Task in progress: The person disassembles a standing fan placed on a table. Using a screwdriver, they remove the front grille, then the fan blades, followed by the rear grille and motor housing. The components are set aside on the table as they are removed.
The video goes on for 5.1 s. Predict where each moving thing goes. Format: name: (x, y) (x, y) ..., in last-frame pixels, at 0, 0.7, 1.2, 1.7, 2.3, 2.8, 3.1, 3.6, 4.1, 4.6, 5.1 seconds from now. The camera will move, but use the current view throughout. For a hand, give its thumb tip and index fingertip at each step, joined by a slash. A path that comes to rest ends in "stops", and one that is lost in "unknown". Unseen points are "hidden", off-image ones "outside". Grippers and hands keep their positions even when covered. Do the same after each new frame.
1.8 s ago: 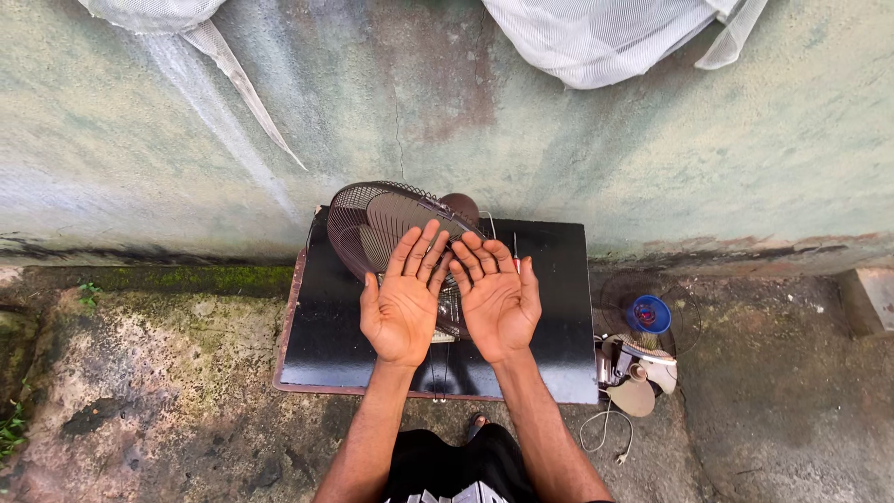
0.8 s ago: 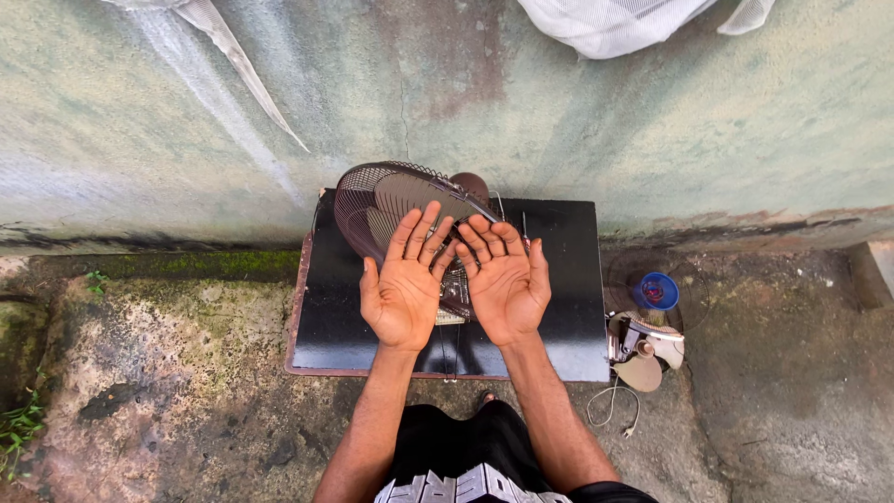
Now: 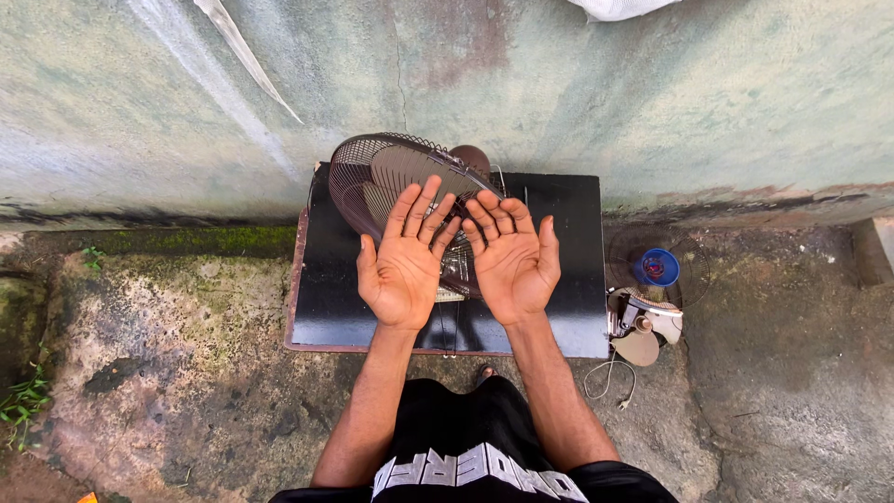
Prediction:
brown electric fan: (433, 200) (433, 200) (433, 200) (433, 200) (433, 200) (450, 209) (430, 200) (415, 195) (393, 185) (407, 190) (421, 185)
round wire front grille: (387, 217) (387, 217) (387, 217) (387, 217) (387, 217) (415, 222) (398, 209) (382, 194) (364, 192) (372, 199) (384, 193)
thin brown grille retaining ring: (420, 203) (420, 203) (420, 203) (420, 203) (420, 203) (435, 202) (414, 188) (399, 184) (378, 178) (388, 186) (402, 182)
stars-and-stripes screwdriver: (527, 211) (527, 211) (527, 211) (524, 220) (543, 219) (567, 231) (540, 236) (473, 255) (477, 225) (439, 203) (450, 195)
left hand: (362, 235)/(417, 185) (361, 248)/(413, 197) (515, 292)/(536, 279) (526, 324)/(522, 319) (445, 294)/(431, 285) (418, 250)/(381, 242) (398, 234)/(367, 220) (386, 218)/(367, 191) (403, 209)/(359, 165) (412, 161)/(394, 119) (420, 159)/(401, 120)
right hand: (552, 217)/(508, 204) (546, 228)/(501, 215) (580, 238)/(582, 229) (505, 254)/(519, 233) (538, 251)/(548, 233) (542, 240)/(538, 234) (512, 259)/(526, 252) (441, 285)/(463, 257) (451, 244)/(474, 234) (452, 243)/(456, 204) (460, 223)/(465, 189)

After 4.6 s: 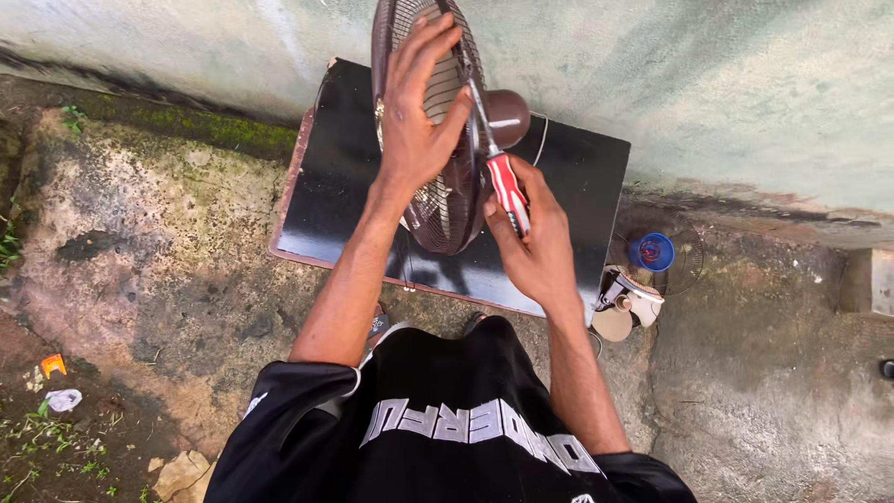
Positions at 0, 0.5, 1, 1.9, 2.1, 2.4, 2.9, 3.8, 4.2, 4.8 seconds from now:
brown electric fan: (454, 129) (467, 126) stops
stars-and-stripes screwdriver: (494, 155) (508, 149) (522, 142) (505, 145) (507, 148) (509, 152) (514, 152) (521, 149) stops
left hand: (462, 93)/(457, 33) (473, 93)/(465, 36) (484, 96)/(473, 37) (483, 95)/(473, 40) (483, 96)/(473, 42) (480, 101)/(477, 38) (481, 103)/(484, 47) stops
right hand: (490, 205)/(506, 160) (507, 184)/(523, 144) (521, 182)/(537, 143) (516, 177)/(509, 152) (507, 185)/(519, 147) (538, 180)/(516, 150) (518, 189)/(525, 148) (528, 175)/(554, 156) (520, 180)/(545, 162) (523, 181)/(543, 160)

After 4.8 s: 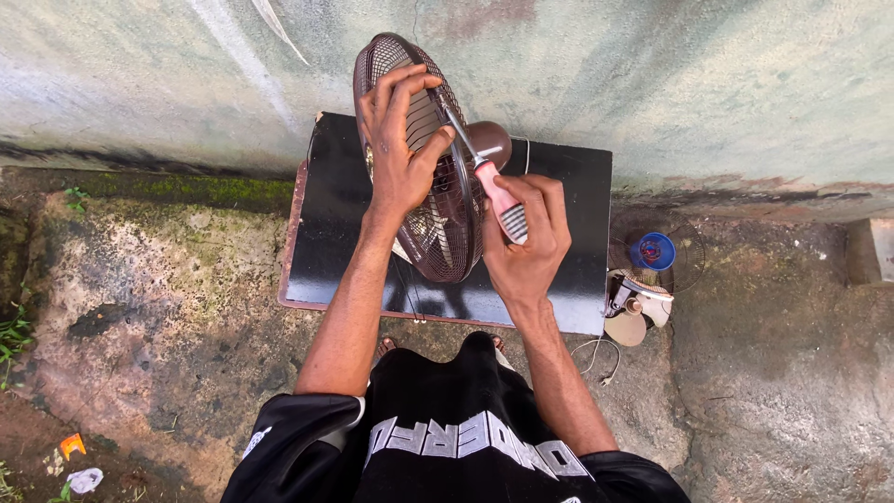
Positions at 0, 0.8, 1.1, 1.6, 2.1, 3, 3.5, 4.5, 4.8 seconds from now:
right hand: (490, 195)/(505, 173) (495, 193)/(521, 175) (484, 198)/(517, 178) (490, 195)/(511, 175) (495, 195)/(515, 172) (487, 199)/(521, 172) (491, 196)/(524, 177) (482, 194)/(517, 174) (478, 197)/(512, 177)

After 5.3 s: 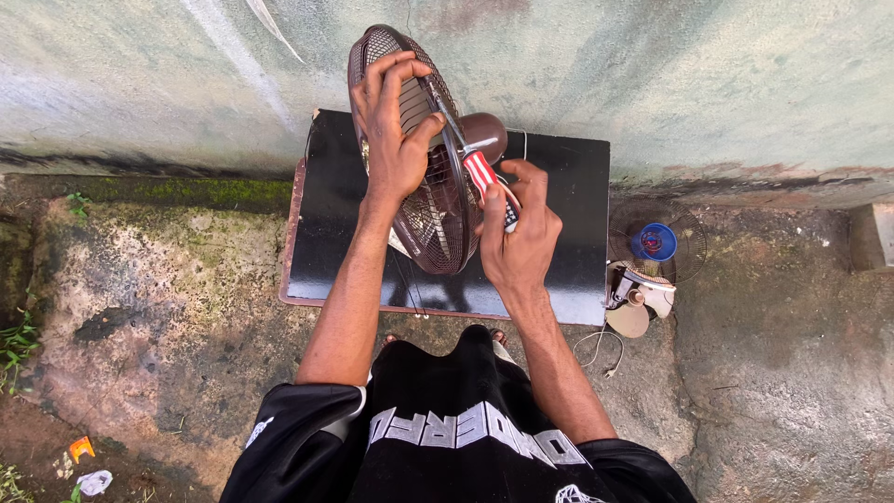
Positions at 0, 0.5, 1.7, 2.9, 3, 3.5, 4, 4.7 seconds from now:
stars-and-stripes screwdriver: (472, 156) (476, 161) (477, 165) (472, 164) (472, 163) (486, 164) (447, 92) (472, 151)
left hand: (441, 122)/(428, 76) (443, 127)/(430, 79) (445, 129)/(432, 80) (416, 105)/(429, 71) (423, 91)/(429, 72) (422, 84)/(430, 74) (425, 94)/(425, 79) (412, 86)/(425, 70)
right hand: (483, 189)/(511, 166) (477, 193)/(518, 165) (477, 197)/(509, 175) (478, 194)/(495, 180) (477, 196)/(494, 180) (493, 194)/(499, 159) (427, 105)/(443, 94) (489, 191)/(498, 159)

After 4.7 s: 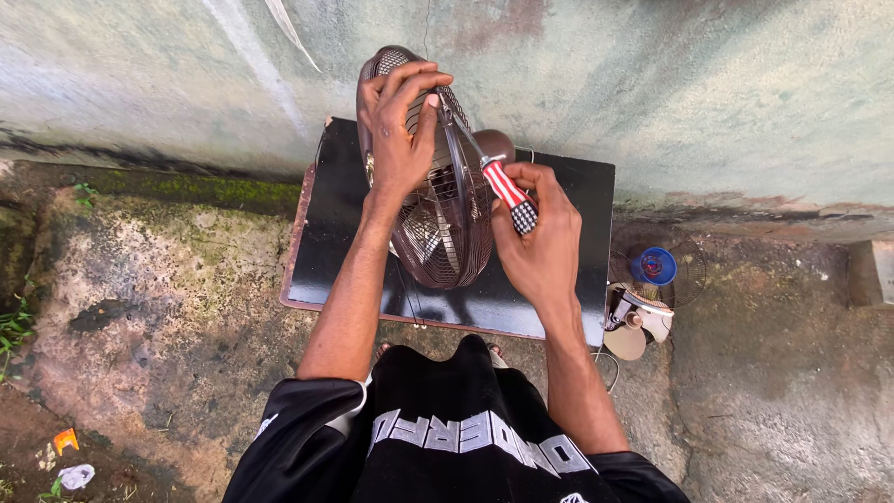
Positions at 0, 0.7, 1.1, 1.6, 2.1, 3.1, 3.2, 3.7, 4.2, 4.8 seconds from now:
round wire front grille: (401, 175) (406, 176) (378, 188) (364, 234) (373, 240) (327, 228) (316, 228) (299, 226) (286, 224) (279, 225)
thin brown grille retaining ring: (422, 166) (423, 170) (392, 181) (375, 218) (383, 231) (338, 219) (330, 218) (308, 212) (301, 203) (295, 211)
stars-and-stripes screwdriver: (489, 165) (490, 179) (468, 183) (449, 192) (453, 198) (426, 204) (417, 203) (395, 197) (423, 189) (374, 231)
left hand: (434, 99)/(448, 85) (443, 103)/(448, 103) (399, 117)/(404, 119) (366, 157)/(370, 155) (365, 181)/(362, 180) (342, 192)/(337, 187) (332, 190)/(327, 183) (302, 178)/(300, 173) (286, 169)/(280, 166) (222, 178)/(230, 179)
right hand: (503, 205)/(513, 174) (499, 212)/(509, 186) (477, 211)/(487, 184) (468, 202)/(476, 189) (469, 208)/(492, 180) (450, 213)/(467, 190) (437, 210)/(456, 187) (410, 218)/(417, 192) (397, 240)/(406, 210) (353, 269)/(361, 255)

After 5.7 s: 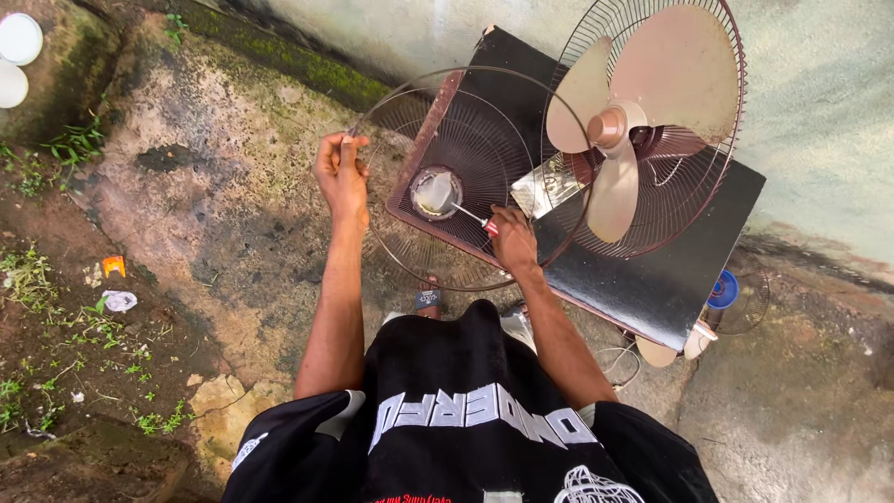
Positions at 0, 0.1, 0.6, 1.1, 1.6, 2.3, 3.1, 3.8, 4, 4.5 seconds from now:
brown electric fan: (629, 129) (629, 129) (629, 129) (629, 129) (629, 129) (631, 140) (714, 180) (716, 190) (723, 199) (713, 197)
round wire front grille: (439, 190) (438, 194) (437, 194) (437, 200) (442, 188) (442, 180) (484, 144) (499, 113) (502, 111) (496, 126)
thin brown grille retaining ring: (469, 179) (457, 184) (430, 193) (430, 199) (435, 183) (433, 179) (486, 146) (496, 117) (503, 117) (494, 126)
stars-and-stripes screwdriver: (482, 222) (481, 222) (483, 214) (494, 203) (663, 220) (731, 206) (816, 282) (822, 277) (833, 289) (810, 306)
left hand: (347, 139)/(354, 142) (344, 148)/(349, 152) (321, 198)/(326, 201) (347, 200)/(332, 207) (354, 206)/(324, 207) (356, 206)/(348, 209) (395, 148)/(365, 138) (423, 158)/(417, 170) (439, 169)/(420, 171) (444, 188)/(436, 188)
right hand: (493, 237)/(494, 217) (494, 234)/(494, 214) (494, 231)/(494, 210) (490, 223)/(498, 203) (644, 197)/(665, 207) (719, 195)/(722, 209) (816, 254)/(800, 280) (804, 261)/(803, 281) (810, 275)/(804, 302) (803, 291)/(812, 310)

